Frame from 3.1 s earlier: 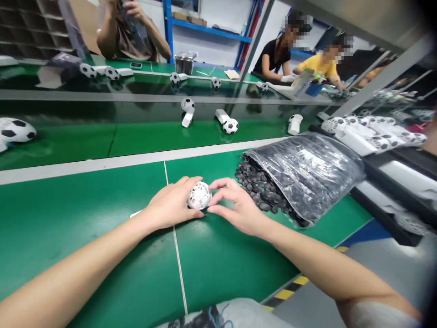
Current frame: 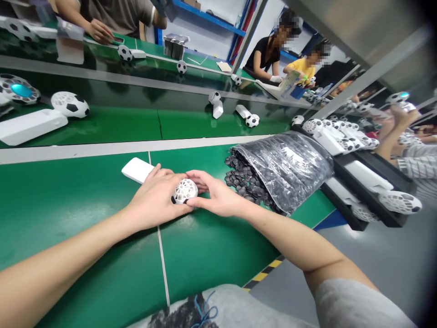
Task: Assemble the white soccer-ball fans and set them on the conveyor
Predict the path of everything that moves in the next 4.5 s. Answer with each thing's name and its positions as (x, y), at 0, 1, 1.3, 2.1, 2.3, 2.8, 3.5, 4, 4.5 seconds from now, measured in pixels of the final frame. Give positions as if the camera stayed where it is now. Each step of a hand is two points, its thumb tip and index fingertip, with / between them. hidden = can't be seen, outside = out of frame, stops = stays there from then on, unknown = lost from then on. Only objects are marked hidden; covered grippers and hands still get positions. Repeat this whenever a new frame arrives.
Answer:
small black plastic patch: (186, 201) (188, 202) (186, 202) (179, 208) (169, 205) hidden hidden hidden hidden
small black plastic patch: hidden hidden hidden hidden (226, 168) (191, 204) (179, 201) (175, 201) (148, 197)
left hand: (193, 206)/(188, 183) (193, 207)/(189, 183) (194, 205)/(191, 187) (191, 210)/(190, 185) (179, 210)/(194, 192) (176, 213)/(189, 187) (185, 208)/(191, 181) (182, 210)/(181, 182) (151, 204)/(174, 184)
right hand: (187, 206)/(185, 175) (187, 205)/(186, 176) (186, 203)/(184, 177) (226, 165)/(226, 164) (226, 168)/(224, 166) (191, 200)/(190, 203) (178, 205)/(186, 195) (192, 210)/(189, 208) (189, 206)/(182, 207)

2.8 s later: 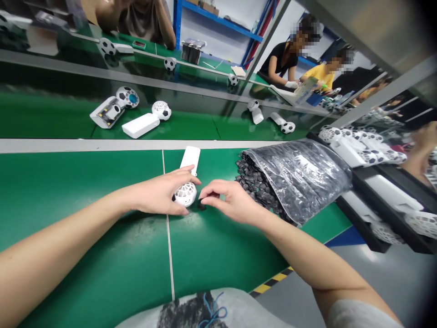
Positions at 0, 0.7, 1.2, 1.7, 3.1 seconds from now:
small black plastic patch: (201, 203) (190, 200) (185, 199) (161, 193) hidden
left hand: (186, 211)/(199, 186) (194, 207)/(202, 181) (191, 209)/(192, 181) (163, 200)/(186, 182) (174, 201)/(185, 188)
right hand: (202, 200)/(200, 202) (189, 203)/(197, 194) (200, 210)/(198, 207) (199, 206)/(192, 206) (171, 199)/(181, 187)

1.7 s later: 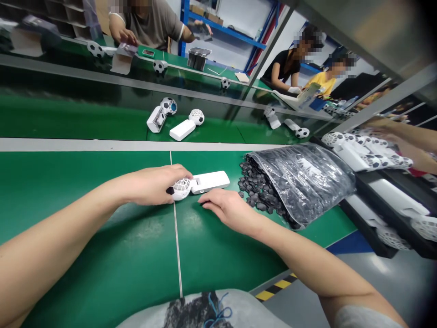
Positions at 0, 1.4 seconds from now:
left hand: (172, 197)/(193, 181) (182, 198)/(192, 187)
right hand: (205, 204)/(198, 204) (179, 196)/(188, 186)

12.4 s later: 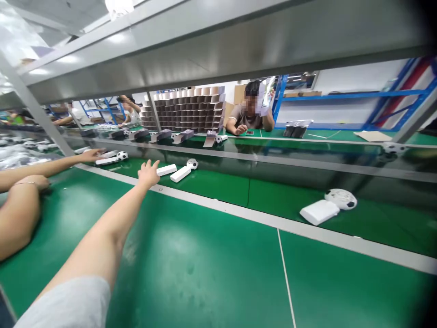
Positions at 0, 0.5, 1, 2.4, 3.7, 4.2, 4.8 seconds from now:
white soccer-ball fan: (161, 171) (161, 180) (224, 260) outside (313, 301) (316, 303) (309, 291)
left hand: (160, 176)/(159, 161) (167, 179)/(159, 180) (226, 293)/(227, 266) outside/(339, 301) outside/(344, 304) outside/(345, 309) outside/(336, 298)

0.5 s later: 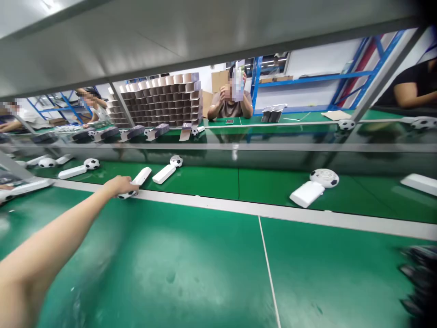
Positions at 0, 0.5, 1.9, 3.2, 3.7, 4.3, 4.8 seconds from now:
white soccer-ball fan: (136, 183) (207, 261) (304, 308) (293, 283) (296, 285) (289, 274) (302, 278)
small black plastic patch: hidden hidden hidden outside outside (318, 322) (298, 316)
left hand: (142, 182)/(134, 184) (210, 296)/(210, 265) outside/(315, 277) outside/(319, 279) outside/(320, 284) outside/(313, 275) outside/(330, 299)

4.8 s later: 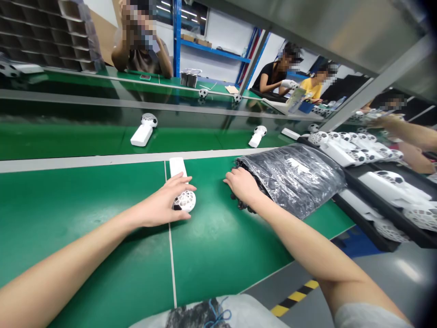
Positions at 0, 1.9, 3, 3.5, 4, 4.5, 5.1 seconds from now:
white soccer-ball fan: (182, 187) (132, 156) (183, 191) (182, 189) (183, 191) (183, 192) (180, 193)
left hand: (186, 213)/(195, 191) (147, 177)/(148, 160) (168, 215)/(181, 194) (169, 207)/(179, 191) (166, 208)/(179, 189) (166, 209)/(181, 190) (171, 210)/(181, 191)
right hand: (225, 180)/(228, 184) (245, 188)/(244, 185) (232, 190)/(230, 189) (226, 192)/(224, 193) (223, 200)/(221, 197) (198, 203)/(197, 207) (179, 204)/(178, 206)

